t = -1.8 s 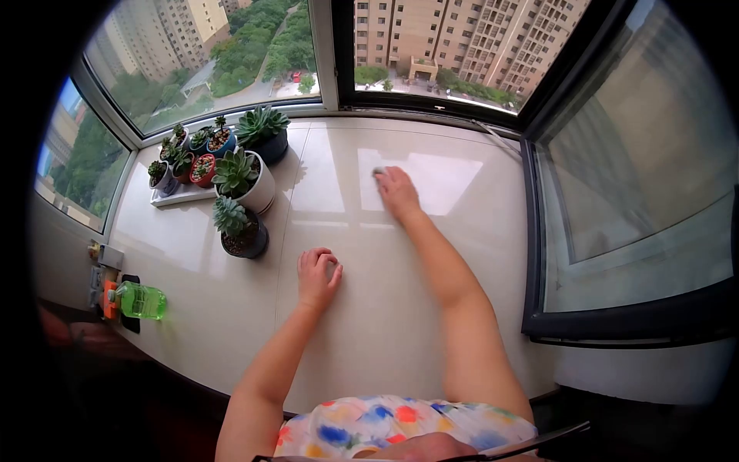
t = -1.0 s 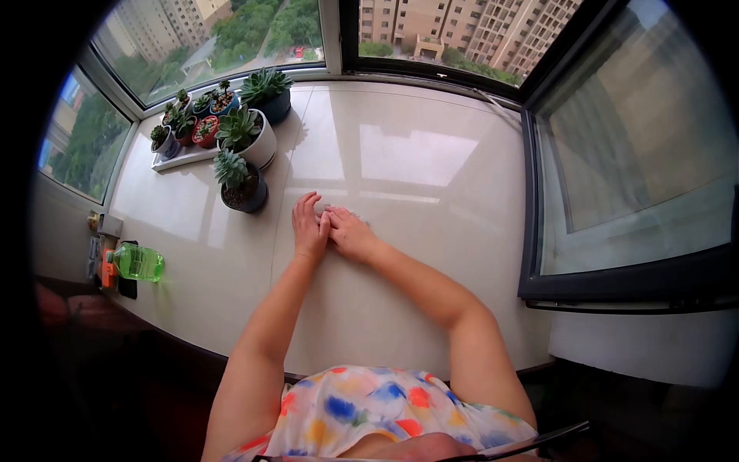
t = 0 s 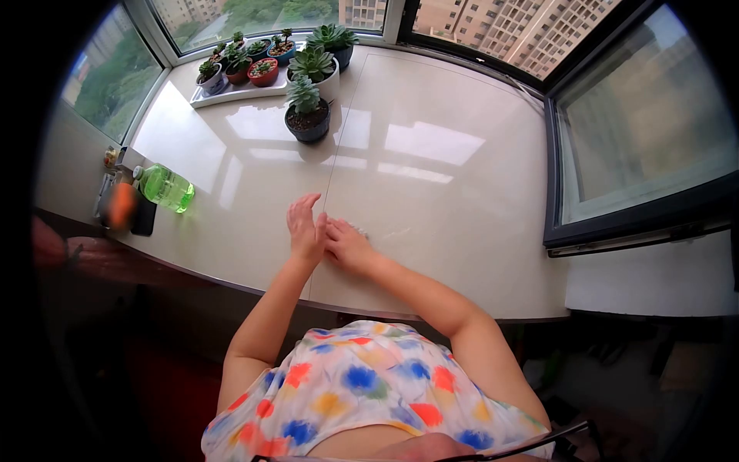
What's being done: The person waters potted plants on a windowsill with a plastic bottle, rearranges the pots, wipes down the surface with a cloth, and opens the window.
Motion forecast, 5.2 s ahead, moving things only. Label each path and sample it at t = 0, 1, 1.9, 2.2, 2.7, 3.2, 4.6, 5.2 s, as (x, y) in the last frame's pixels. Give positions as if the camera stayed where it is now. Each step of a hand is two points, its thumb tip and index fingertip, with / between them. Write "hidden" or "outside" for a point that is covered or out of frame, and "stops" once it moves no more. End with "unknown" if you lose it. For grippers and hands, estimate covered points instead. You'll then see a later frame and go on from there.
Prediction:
small gray and pink cloth: (345, 234) (335, 247) (461, 285) (374, 269) (311, 289) (407, 281) (506, 271) (556, 285)
left hand: (324, 214)/(317, 195) (293, 252)/(290, 240) (366, 320)/(363, 315) (323, 325)/(315, 324) (280, 321)/(274, 313) (291, 311)/(284, 299) (498, 278)/(506, 260) (590, 248)/(584, 210)
right hand: (327, 248)/(320, 235) (324, 253)/(319, 242) (447, 291)/(457, 276) (355, 275)/(359, 256) (305, 302)/(296, 290) (403, 290)/(398, 276) (504, 274)/(506, 262) (550, 293)/(555, 281)

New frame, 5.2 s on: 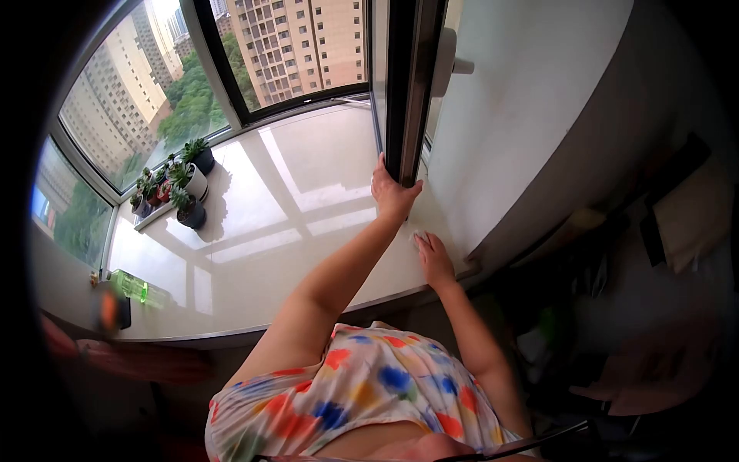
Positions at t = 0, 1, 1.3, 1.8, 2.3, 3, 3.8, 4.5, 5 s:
small gray and pink cloth: (421, 241) (360, 235) (341, 228) (294, 212) (285, 180) (385, 112) (322, 175) (310, 208) (402, 163)
hinged window sash with handle: (398, 52) (298, 61) (278, 59) (276, 61) (289, 88) stops
left hand: (420, 183)/(380, 155) (310, 178)/(282, 160) (268, 173)/(256, 168) (244, 161)/(239, 155) (269, 185)/(256, 174) (278, 186)/(267, 175) (274, 184)/(270, 178) stops
right hand: (421, 252)/(417, 238) (361, 245)/(352, 233) (342, 238)/(335, 226) (299, 225)/(289, 217) (291, 183)/(283, 181) (380, 116)/(380, 114) (328, 180)/(323, 178) (312, 215)/(306, 212) (399, 174)/(395, 166)

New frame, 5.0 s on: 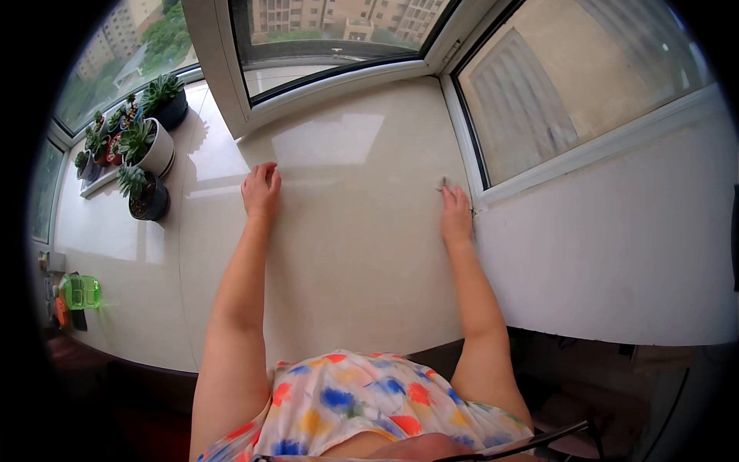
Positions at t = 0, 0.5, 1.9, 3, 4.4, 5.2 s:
small gray and pink cloth: (449, 191) (342, 279) (442, 309) (360, 321) (251, 264) (218, 400)
left hand: (275, 173)/(273, 167) (278, 173)/(277, 170) (262, 334)/(260, 325) (204, 350)/(198, 342) (211, 335)/(208, 333) (192, 362)/(191, 354)
right hand: (442, 203)/(439, 191) (352, 296)/(342, 286) (437, 327)/(438, 313) (360, 337)/(354, 326) (255, 280)/(248, 273) (233, 403)/(223, 408)

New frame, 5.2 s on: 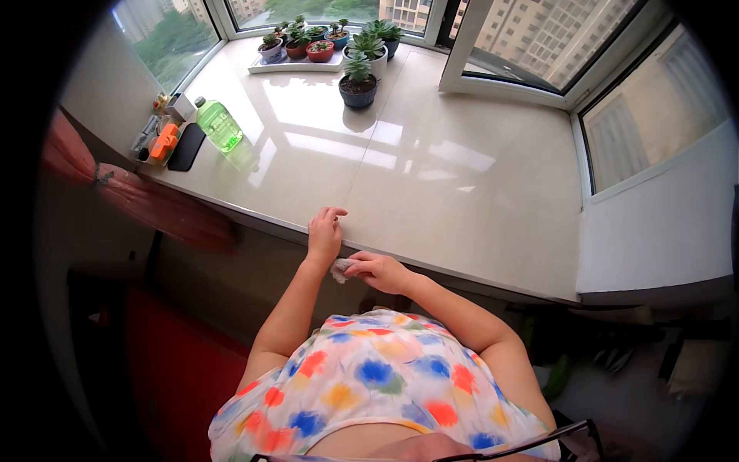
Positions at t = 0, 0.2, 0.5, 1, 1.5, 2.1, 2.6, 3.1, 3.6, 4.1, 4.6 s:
small gray and pink cloth: (343, 269) (333, 266) (402, 210) (432, 175) (411, 183) (411, 183) (411, 183) (411, 183) (411, 183) (411, 183) (399, 179)
hinged window sash with handle: (540, 37) (540, 37) (540, 37) (540, 37) (540, 37) outside (570, 22) (621, 100) (658, 147) (653, 135) (653, 135)
left hand: (336, 224)/(342, 215) (324, 238)/(329, 228) (355, 260)/(359, 243) (363, 242)/(357, 243) (358, 214)/(353, 218) (389, 183)/(384, 197) (400, 202)/(395, 206) (443, 241)/(436, 243) (470, 266)/(461, 268) (466, 271)/(455, 277) (325, 268)/(321, 280)
right hand: (363, 274)/(351, 274) (351, 275)/(340, 273) (409, 224)/(403, 215) (440, 184)/(434, 177) (423, 130)/(415, 117) (439, 59)/(437, 50) (463, 97)/(462, 87) (546, 193)/(548, 184) (588, 238)/(589, 229) (541, 241)/(539, 233) (399, 195)/(393, 171)

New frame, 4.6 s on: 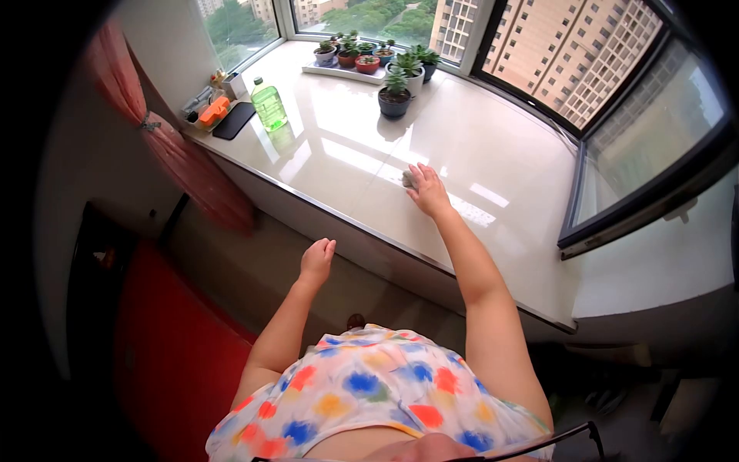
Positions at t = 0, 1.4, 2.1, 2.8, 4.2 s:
small gray and pink cloth: (416, 180) (500, 282) (370, 211) (537, 274) (423, 161)
left hand: (335, 240)/(328, 251) (413, 249)/(414, 242) (339, 239)/(334, 241) (367, 257)/(365, 238) (344, 223)/(321, 209)
right hand: (413, 193)/(411, 170) (499, 282)/(507, 267) (372, 213)/(367, 202) (524, 270)/(538, 261) (416, 160)/(410, 153)

